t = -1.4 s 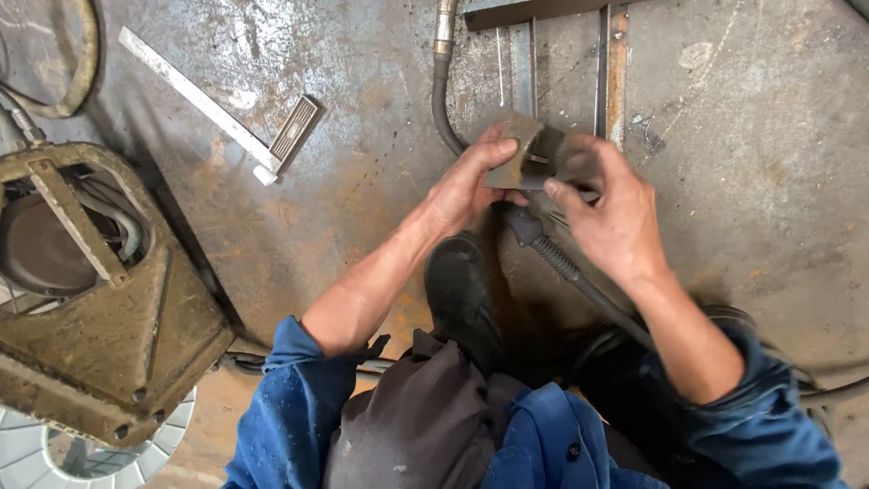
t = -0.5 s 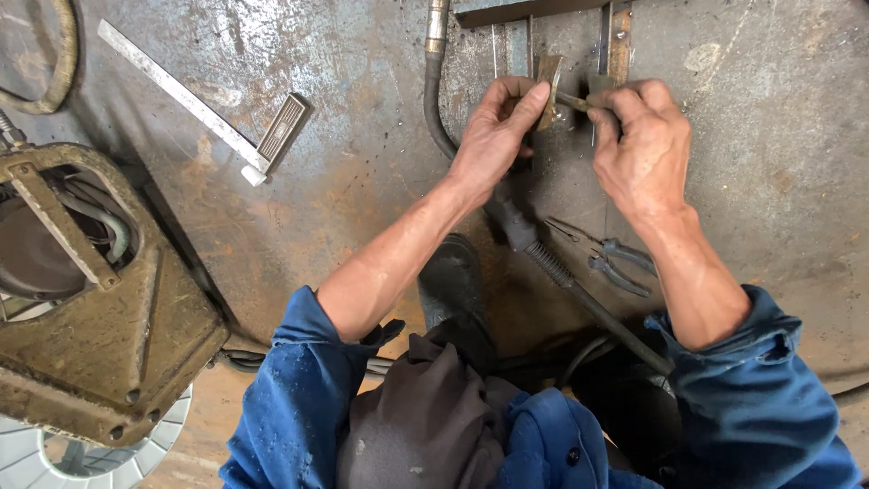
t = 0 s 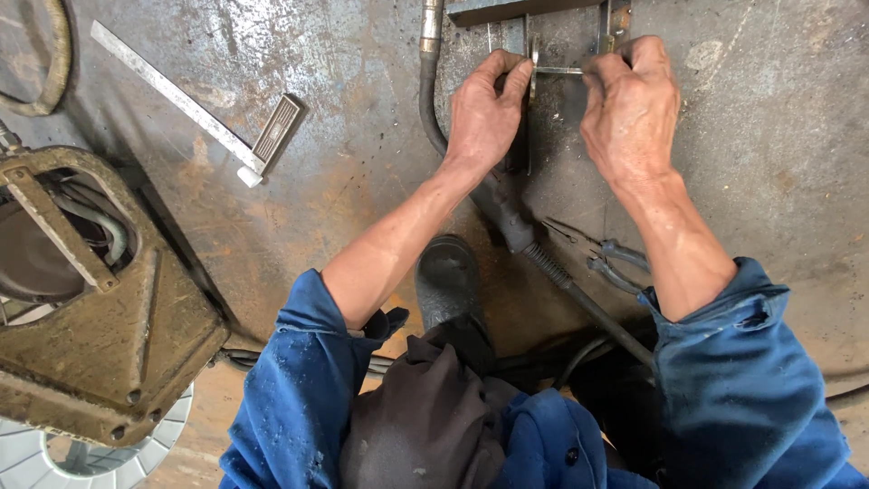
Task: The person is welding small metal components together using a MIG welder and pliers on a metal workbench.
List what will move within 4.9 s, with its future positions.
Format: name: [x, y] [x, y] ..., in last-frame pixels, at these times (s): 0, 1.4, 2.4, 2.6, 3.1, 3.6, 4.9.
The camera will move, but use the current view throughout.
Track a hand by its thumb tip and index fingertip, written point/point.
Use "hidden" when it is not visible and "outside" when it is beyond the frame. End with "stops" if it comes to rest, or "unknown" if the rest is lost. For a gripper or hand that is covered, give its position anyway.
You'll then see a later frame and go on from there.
small H-shaped steel plate assembly: [562, 71] [561, 43] [581, 31] [586, 29] [589, 25] [591, 55] [591, 55]
left hand: [528, 67]/[529, 71] [533, 79]/[511, 78] [552, 48]/[553, 36] [552, 46]/[556, 28] [553, 46]/[559, 29] [548, 69]/[513, 58] [522, 109]/[499, 110]
right hand: [598, 82]/[594, 74] [596, 78]/[613, 80] [603, 73]/[616, 72] [603, 72]/[616, 69] [602, 67]/[619, 65] [599, 62]/[618, 65] [608, 99]/[628, 91]

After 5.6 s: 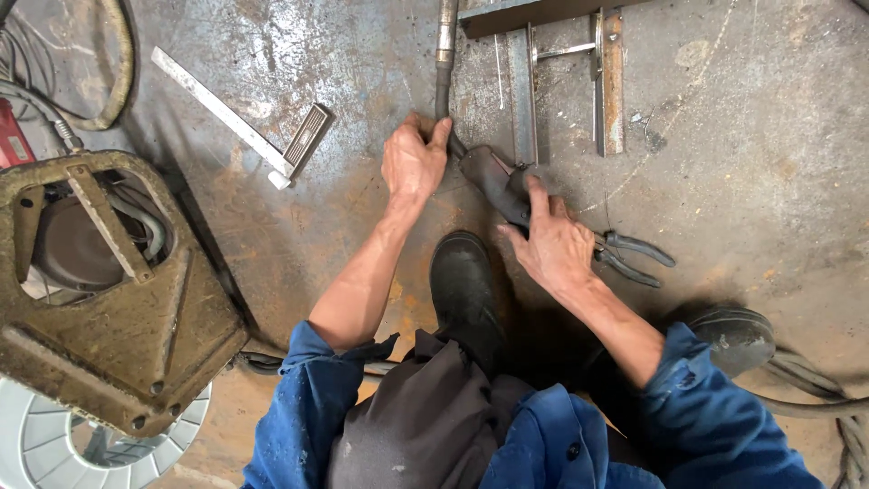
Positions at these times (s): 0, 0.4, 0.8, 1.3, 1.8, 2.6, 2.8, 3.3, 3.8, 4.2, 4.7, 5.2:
MIG welding torch: [486, 170] [488, 162] [477, 178] [621, 257] [608, 285] [618, 274] [623, 276] [657, 255] [672, 257] [654, 261] [611, 269] [608, 270]
left hand: [450, 122]/[435, 135] [461, 131]/[445, 147] [432, 132]/[429, 157] [520, 59]/[508, 67] [573, 28]/[576, 32] [566, 22]/[571, 31] [567, 28]/[571, 30] [549, 36]/[560, 35] [572, 43]/[572, 45] [577, 35]/[574, 32] [562, 33]/[567, 23] [566, 35]/[570, 41]
right hand: [502, 231]/[535, 173] [502, 218]/[514, 156] [478, 232]/[504, 166] [614, 299]/[642, 249] [603, 326]/[658, 272] [606, 315]/[652, 280] [609, 315]/[656, 272] [639, 295]/[696, 252] [654, 280]/[699, 245] [637, 296]/[687, 256] [597, 305]/[646, 263] [593, 305]/[647, 264]

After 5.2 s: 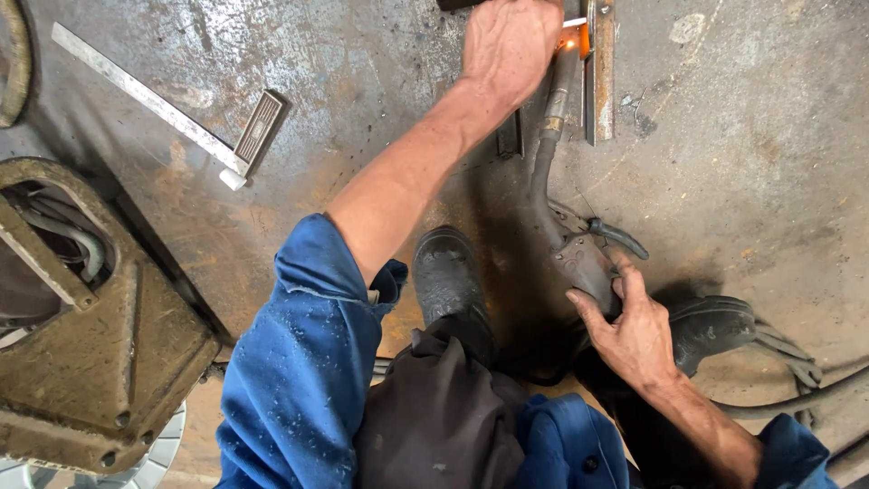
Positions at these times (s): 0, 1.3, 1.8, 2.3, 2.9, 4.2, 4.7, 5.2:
MIG welding torch: [580, 259] [562, 251] [560, 246] [557, 242] [554, 241] [550, 244] [549, 243] [535, 240]
left hand: [527, 20]/[531, 27] [544, 22]/[544, 27] [545, 20]/[549, 21] [538, 16]/[546, 19] [545, 21]/[551, 21] [552, 20]/[553, 24] unknown
right hand: [572, 299]/[620, 253] [552, 283]/[597, 254] [549, 279]/[594, 252] [547, 275]/[590, 247] [547, 274]/[587, 249] [533, 270]/[573, 245] [532, 268]/[576, 241] [522, 273]/[567, 247]

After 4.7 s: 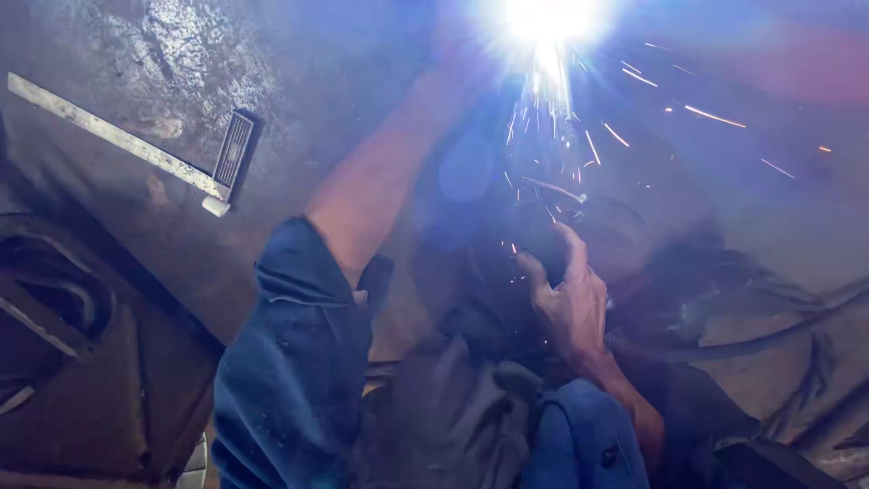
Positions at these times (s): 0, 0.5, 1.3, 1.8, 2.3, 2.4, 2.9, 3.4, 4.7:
MIG welding torch: [535, 231] [520, 231] [516, 243] [514, 245] [518, 243] [519, 242] [539, 239] [584, 221] [613, 196]
right hand: [521, 260]/[562, 224] [512, 266]/[554, 232] [517, 279]/[551, 240] [518, 280]/[547, 240] [522, 280]/[551, 233] [525, 280]/[554, 231] [537, 274]/[567, 221] [567, 247]/[586, 225] [603, 213]/[591, 219]

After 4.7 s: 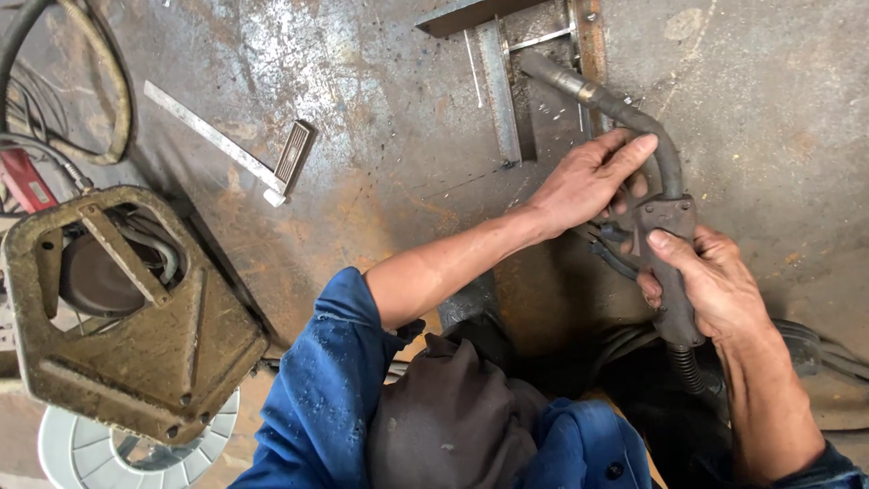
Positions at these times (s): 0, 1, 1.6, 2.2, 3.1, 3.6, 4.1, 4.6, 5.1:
MIG welding torch: [665, 221] [656, 219] [653, 208] [661, 209] [743, 208] [659, 212] stops
needle-nose pliers with dark handles: [597, 236] [597, 236] [597, 236] [597, 236] [597, 236] [605, 224] [631, 226] [615, 205] [625, 72]
left hand: [651, 142]/[654, 154] [647, 143]/[643, 167] [651, 140]/[644, 144] [647, 147]/[646, 134] [673, 247]/[658, 264] [615, 242]/[596, 271] [611, 300]/[585, 290] [620, 271]/[611, 272] [607, 284]/[583, 294]
right hand: [652, 236]/[639, 241] [646, 231]/[631, 227] [656, 232]/[650, 226] [662, 223]/[663, 222] [713, 220]/[766, 196] [608, 260]/[627, 215] [611, 234]/[628, 220] [601, 220]/[601, 219] [665, 106]/[697, 99]

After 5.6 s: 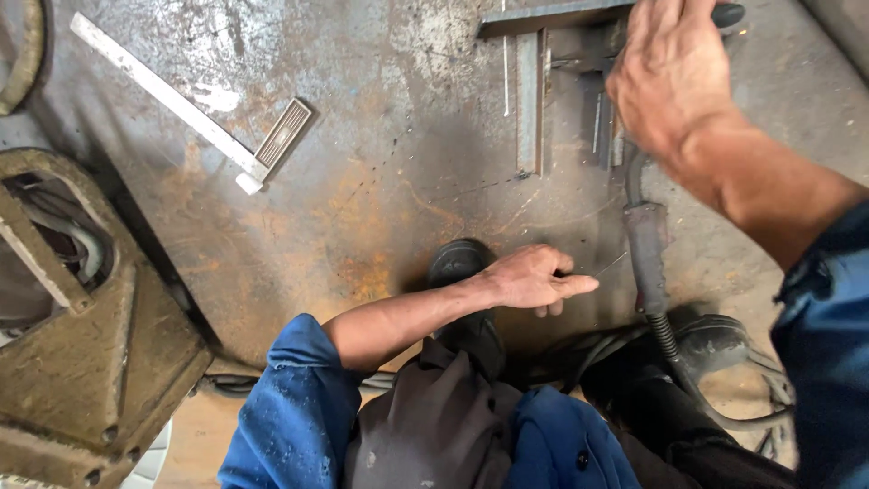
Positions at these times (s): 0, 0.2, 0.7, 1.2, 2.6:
small H-shaped steel plate assembly: [576, 62] [579, 92] [467, 116] [429, 98] [434, 91]
needle-nose pliers with dark handles: [614, 64] [620, 88] [517, 149] [520, 116] [496, 119]
left hand: [593, 289]/[567, 278] [586, 288]/[561, 290] [567, 305]/[537, 309] [554, 317]/[520, 319] [548, 317]/[516, 313]
right hand: [650, 98]/[640, 40] [665, 103]/[684, 81] [513, 188]/[537, 185] [534, 169]/[542, 146] [511, 158]/[521, 135]

